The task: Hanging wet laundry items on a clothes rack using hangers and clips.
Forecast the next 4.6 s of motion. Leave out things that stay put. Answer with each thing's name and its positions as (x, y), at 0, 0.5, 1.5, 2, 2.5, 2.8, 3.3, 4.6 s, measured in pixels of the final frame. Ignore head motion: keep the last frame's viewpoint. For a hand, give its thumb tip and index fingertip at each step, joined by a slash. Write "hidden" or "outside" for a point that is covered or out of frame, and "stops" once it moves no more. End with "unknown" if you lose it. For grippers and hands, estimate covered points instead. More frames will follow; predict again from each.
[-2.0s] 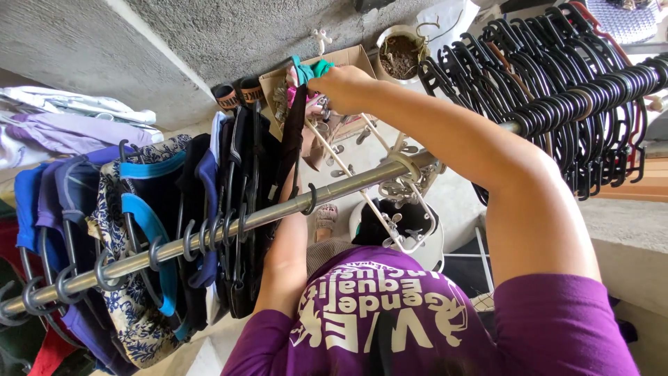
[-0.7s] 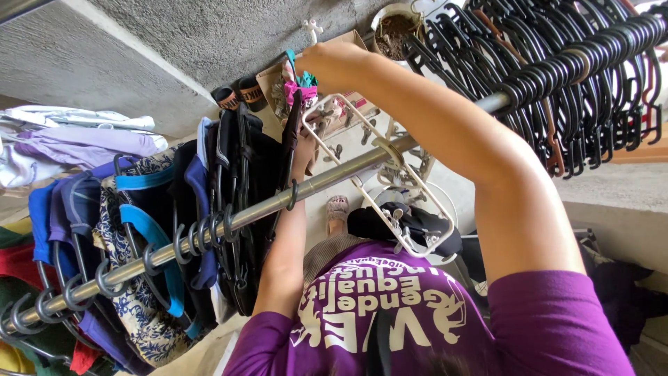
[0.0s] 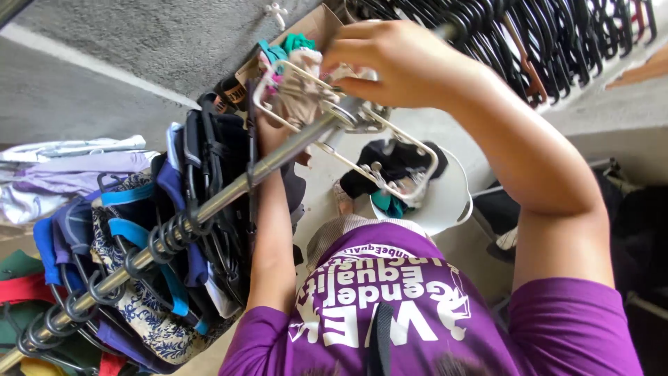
white rectangular clip hanger: (344, 127) (344, 127) (344, 127) (344, 127) (344, 127) (344, 127) (344, 127) (361, 127)
lavender-grey bra: hidden hidden (416, 175) (458, 182) (490, 220) (497, 266) (416, 276) (365, 176)
teal green bra: (387, 203) (387, 203) (378, 204) (410, 212) (426, 241) (435, 301) (390, 294) (377, 220)
left hand: (293, 117)/(267, 93) (299, 164)/(273, 154) (380, 207)/(382, 202) (413, 219)/(407, 217) (465, 257)/(447, 243) (481, 291)/(485, 264) (415, 286)/(409, 270) (379, 186)/(378, 179)
right hand: (342, 86)/(324, 71) (527, 193)/(526, 184) (418, 184)/(426, 183) (470, 190)/(465, 184) (544, 210)/(535, 218) (518, 246)/(509, 257) (385, 263)/(394, 268) (404, 188)/(390, 173)

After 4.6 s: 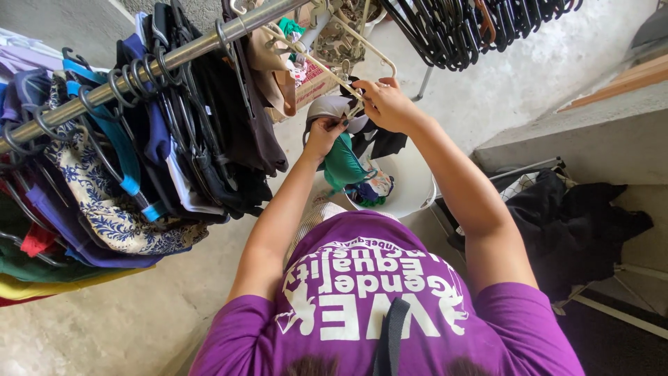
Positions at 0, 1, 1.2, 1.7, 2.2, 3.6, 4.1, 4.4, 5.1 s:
white rectangular clip hanger: (334, 47) (333, 39) (330, 36) (328, 35) (328, 36) (330, 46) (337, 62) (337, 62) (308, 39)
teal green bra: (342, 164) (346, 169) (345, 163) (342, 156) (344, 158) (343, 168) (323, 165) (302, 148) (304, 85)
left hand: (346, 123)/(347, 118) (339, 125)/(338, 125) (340, 120)/(338, 125) (344, 115)/(338, 121) (351, 120)/(347, 122) (344, 127)/(343, 128) (313, 154)/(316, 153) (316, 142)/(309, 141) (305, 50)/(300, 51)
right hand: (367, 104)/(355, 84) (345, 88)/(349, 63) (350, 85)/(344, 69) (344, 78)/(341, 53) (367, 100)/(358, 76) (369, 107)/(364, 85) (387, 124)/(381, 115) (397, 115)/(391, 107) outside

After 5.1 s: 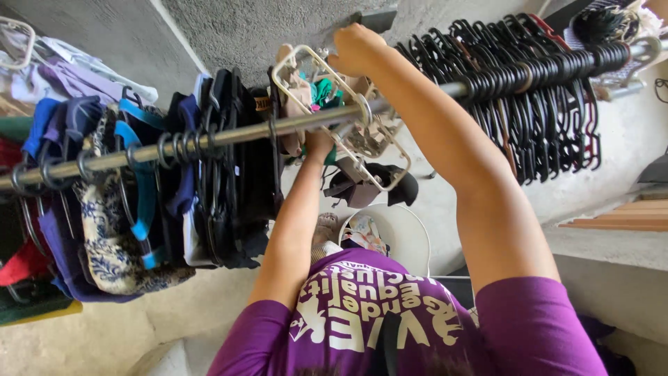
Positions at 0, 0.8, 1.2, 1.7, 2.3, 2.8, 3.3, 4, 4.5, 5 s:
white rectangular clip hanger: (341, 117) (349, 136) (346, 135) (343, 128) (350, 126) stops
teal green bra: (326, 151) (319, 84) (336, 89) (331, 96) (331, 83) (344, 98) (350, 99) (345, 90) (352, 97) (349, 95)
left hand: (336, 122)/(331, 122) (311, 79)/(309, 75) (318, 70)/(329, 65) (322, 95)/(318, 81) (330, 90)/(329, 96) (324, 83)/(330, 84) (338, 91)/(336, 89) (337, 88)/(332, 76) (339, 89)/(336, 77) (335, 93)/(334, 82)
right hand: (329, 53)/(336, 41) (331, 78)/(342, 76) (334, 68)/(337, 62) (328, 62)/(333, 51) (335, 60)/(341, 50) (339, 62)/(345, 50) stops

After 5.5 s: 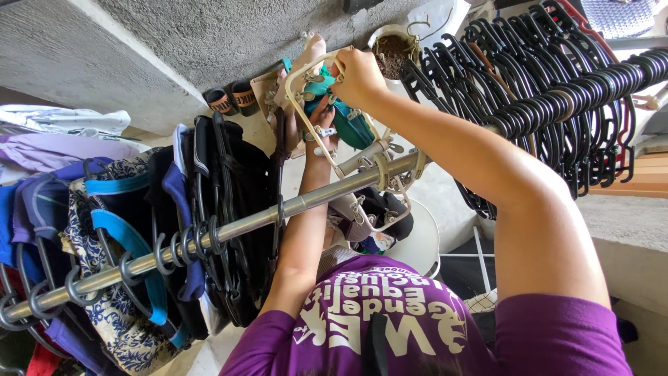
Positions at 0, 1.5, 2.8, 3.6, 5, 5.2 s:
white rectangular clip hanger: (350, 143) (351, 152) (351, 146) (366, 195) stops
teal green bra: (344, 110) (346, 132) (346, 104) (335, 115) stops
navy blue bra: hidden hidden hidden hidden (368, 252) (387, 242)
left hand: (333, 110)/(328, 97) (348, 107)/(354, 108) (338, 104)/(336, 86) (340, 146)/(335, 133) (364, 255)/(362, 248) (357, 246)/(355, 246)
right hand: (334, 87)/(337, 76) (335, 95)/(338, 82) (338, 83)/(341, 67) (372, 90)/(380, 82) (376, 251)/(376, 253) (397, 242)/(396, 243)

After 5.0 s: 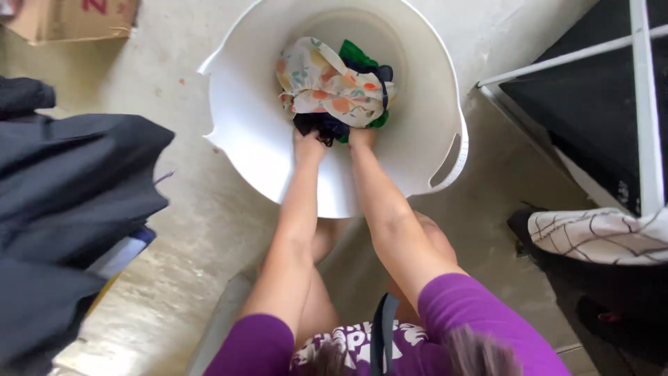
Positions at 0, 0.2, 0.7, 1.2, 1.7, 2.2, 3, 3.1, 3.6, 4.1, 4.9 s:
navy blue bra: (339, 125) (351, 100) (369, 226) outside outside outside outside outside outside outside outside
dark brown bra: (311, 124) (320, 118) (230, 310) outside outside outside outside outside outside outside outside
left hand: (323, 140)/(318, 128) (311, 127)/(310, 127) (199, 315)/(184, 318) outside outside outside outside outside outside outside outside
right hand: (351, 120)/(358, 120) (369, 91)/(373, 92) (426, 220)/(400, 234) outside outside unknown

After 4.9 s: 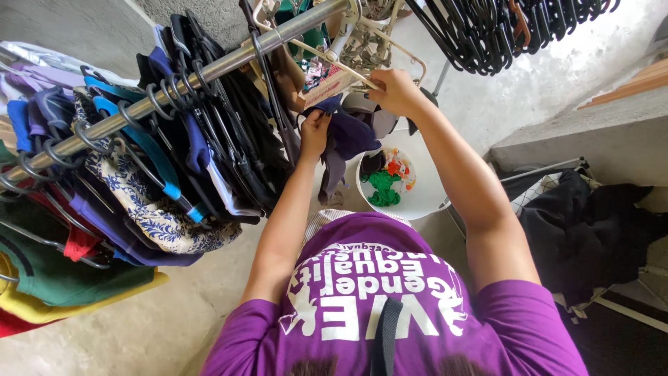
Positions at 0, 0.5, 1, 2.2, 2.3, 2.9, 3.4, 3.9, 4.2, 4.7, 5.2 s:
navy blue bra: (347, 129) (355, 115) (352, 119) (342, 81) (354, 83) (370, 90) (370, 88) (365, 82) stops
dark brown bra: (332, 172) (338, 158) (341, 164) (343, 141) (347, 139) (349, 155) (353, 146) (356, 149) (346, 146) (335, 170) (412, 171)
left hand: (330, 114)/(332, 117) (343, 96)/(346, 99) (344, 106)/(345, 108) (354, 84)/(355, 84) (360, 85)/(357, 81) (361, 87)/(361, 86) (366, 89)/(367, 86) (366, 90)/(369, 89) (341, 96)/(345, 90) (277, 110)/(317, 125) (332, 147)/(372, 132)
right hand: (369, 96)/(371, 85) (368, 97)/(368, 88) (366, 97)/(363, 75) (382, 53)/(393, 46) (386, 55)/(389, 49) (387, 75)/(384, 64) (388, 69)/(385, 56) (386, 78)/(396, 51) (403, 71)/(413, 46) (351, 179)/(342, 140) (439, 156)/(419, 149)

